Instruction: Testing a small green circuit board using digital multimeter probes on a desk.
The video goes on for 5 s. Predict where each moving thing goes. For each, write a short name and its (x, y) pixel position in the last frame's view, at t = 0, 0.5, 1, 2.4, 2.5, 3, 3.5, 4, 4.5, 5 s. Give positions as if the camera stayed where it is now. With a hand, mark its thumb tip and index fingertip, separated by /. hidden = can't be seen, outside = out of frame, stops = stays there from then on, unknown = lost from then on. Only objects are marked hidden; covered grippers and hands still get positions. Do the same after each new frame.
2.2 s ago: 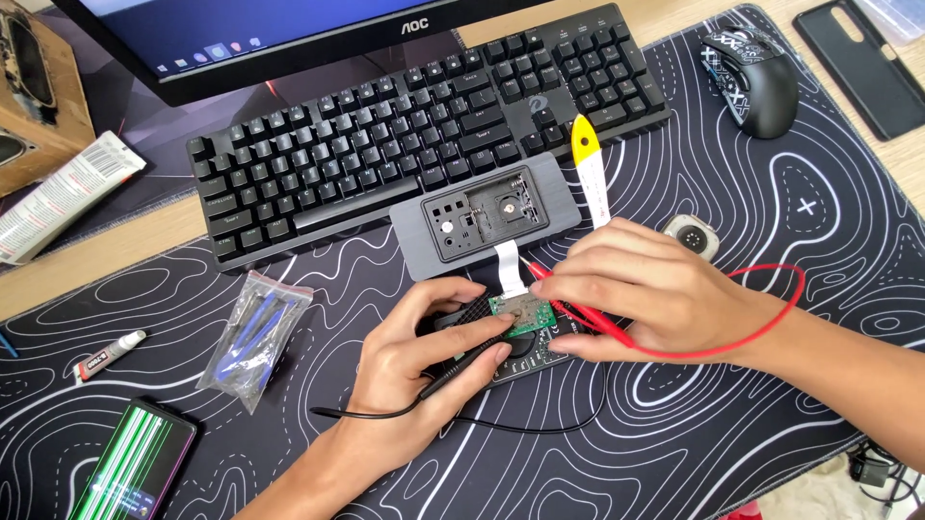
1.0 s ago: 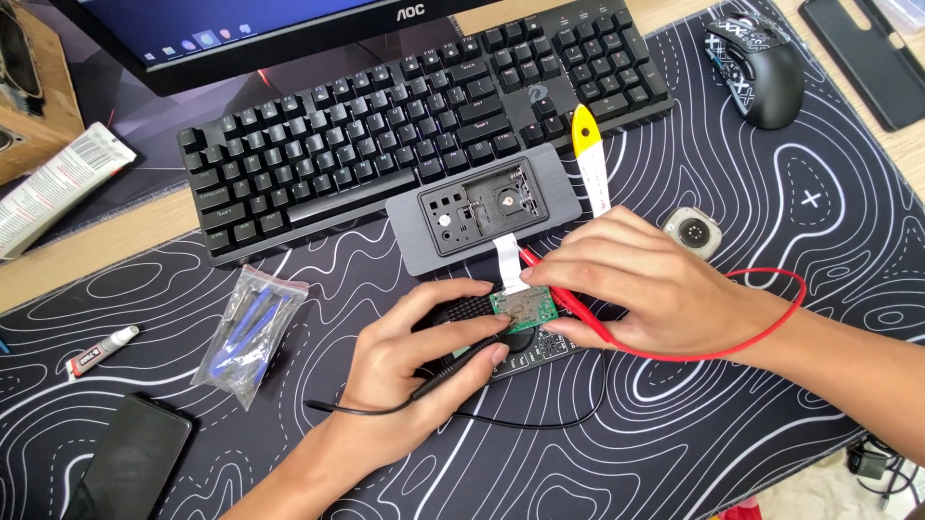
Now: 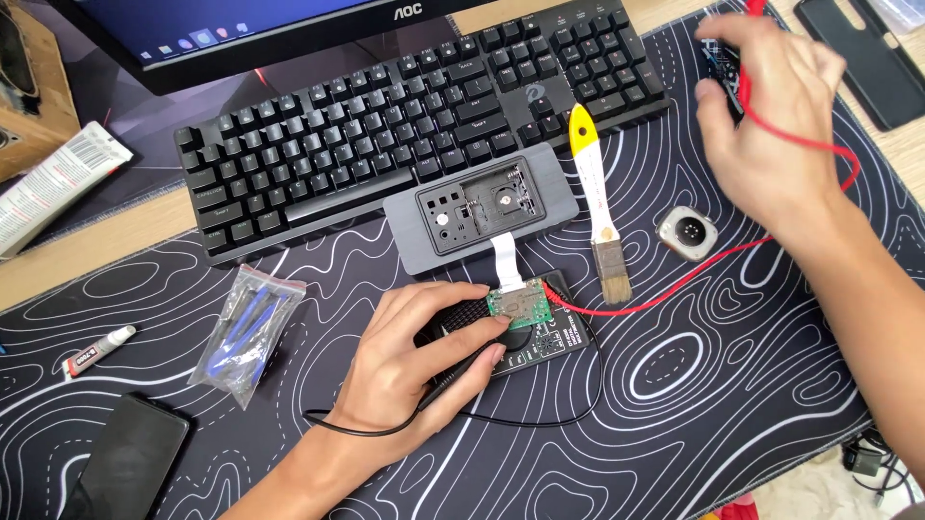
red multimeter probe: (752, 14) (749, 20) (747, 25) (746, 23) (744, 23) (673, 146) (601, 279) (603, 285) (602, 289) (598, 293)
black patterned computer mouse: (749, 69) (747, 63) (721, 90) (721, 89) (721, 89) stops
right hand: (711, 87)/(705, 44) (729, 78)/(739, 13) (703, 114)/(706, 53) (700, 113)/(704, 55) (699, 113)/(702, 57) (660, 151)/(638, 109) (579, 290)/(564, 282) (575, 293)/(563, 288) (573, 295)/(562, 293) (569, 297)/(558, 295)

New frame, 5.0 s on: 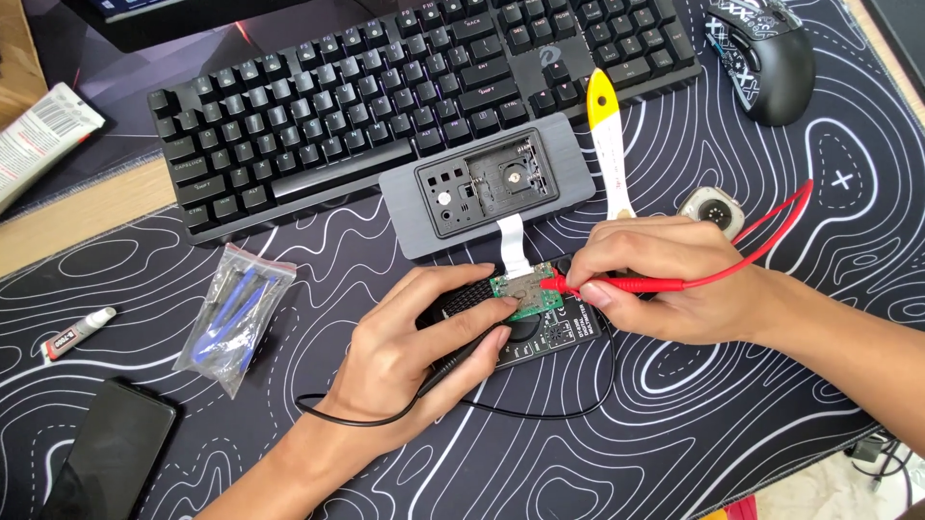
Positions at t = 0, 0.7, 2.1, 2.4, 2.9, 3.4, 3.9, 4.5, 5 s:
red multimeter probe: (616, 285) (600, 283) (581, 289) (612, 271) stops
right hand: (584, 288)/(571, 286) (573, 294)/(557, 283) (546, 322)/(539, 272) (595, 296)/(565, 260) (577, 291)/(558, 283) stops

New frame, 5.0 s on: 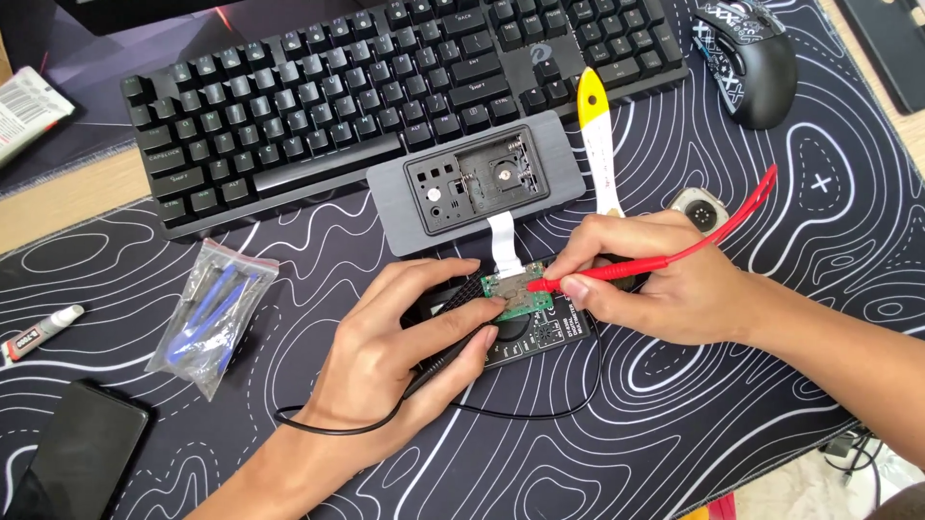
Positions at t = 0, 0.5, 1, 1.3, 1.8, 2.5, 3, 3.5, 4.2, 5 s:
red multimeter probe: (600, 273) (602, 280) (592, 278) (593, 282) (590, 276) (591, 278) (591, 279) (594, 286) (605, 299) (605, 302)
right hand: (566, 290)/(548, 281) (569, 293)/(551, 282) (561, 296)/(539, 281) (561, 297)/(540, 285) (561, 290)/(538, 280) (563, 289)/(540, 279) (561, 294)/(539, 281) (562, 297)/(546, 286) (566, 303)/(560, 299) (567, 307)/(559, 302)

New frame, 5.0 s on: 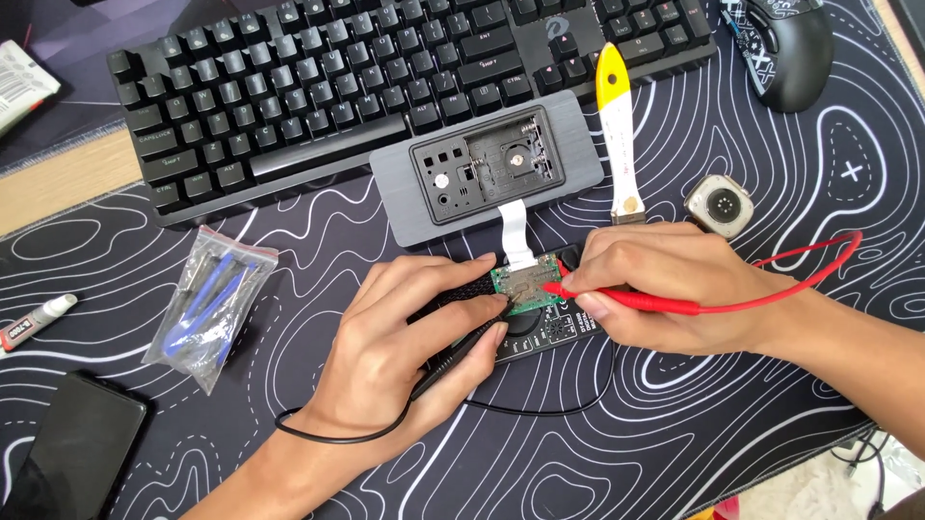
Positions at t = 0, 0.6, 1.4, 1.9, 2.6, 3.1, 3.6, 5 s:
red multimeter probe: (622, 298) (622, 283) (619, 270) (626, 278) (618, 295) (619, 299) (616, 309) (618, 314)
black multimeter probe: (454, 358) (454, 355) (454, 354) (453, 355) (452, 358) (453, 358) (450, 354) (471, 341)
left hand: (498, 331)/(500, 308) (498, 330)/(503, 307) (498, 329)/(502, 306) (498, 330)/(503, 307) (498, 330)/(500, 308) (499, 329)/(497, 311) (498, 318)/(495, 303) (506, 304)/(499, 301)
right hand: (581, 302)/(572, 296) (579, 291)/(565, 281) (586, 283)/(569, 273) (584, 289)/(574, 283) (575, 298)/(566, 292) (574, 297)/(563, 289) (566, 298)/(560, 296) (572, 311)/(560, 291)

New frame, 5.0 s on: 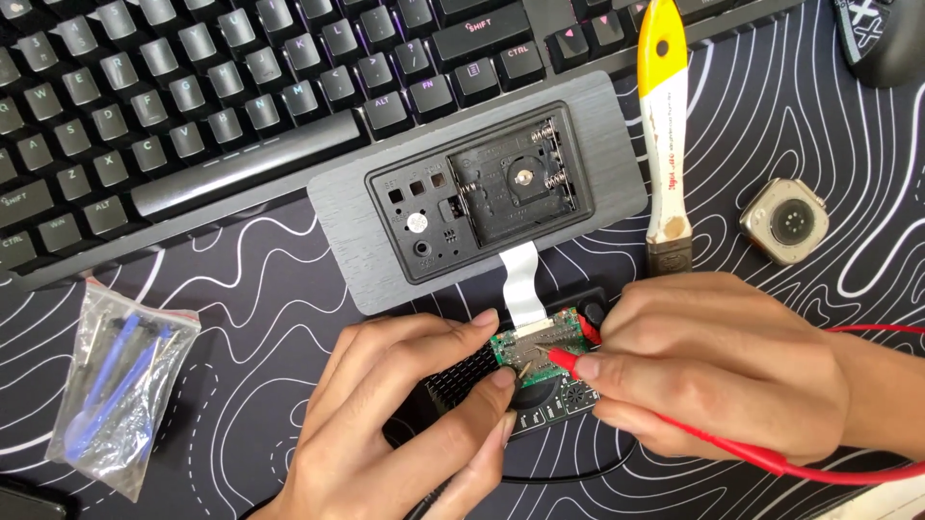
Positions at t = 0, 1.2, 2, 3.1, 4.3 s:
red multimeter probe: (665, 415) (654, 396) (670, 382) (659, 367) (669, 351)
black multimeter probe: (465, 455) (442, 485) (438, 490) (447, 447) (448, 453)
left hand: (511, 396)/(501, 388) (507, 413)/(502, 399) (504, 418)/(498, 400) (509, 391)/(504, 395) (516, 400)/(506, 393)
right hand: (598, 396)/(583, 374) (588, 387)/(572, 367) (595, 380)/(580, 369) (590, 368)/(579, 350) (604, 363)/(591, 337)

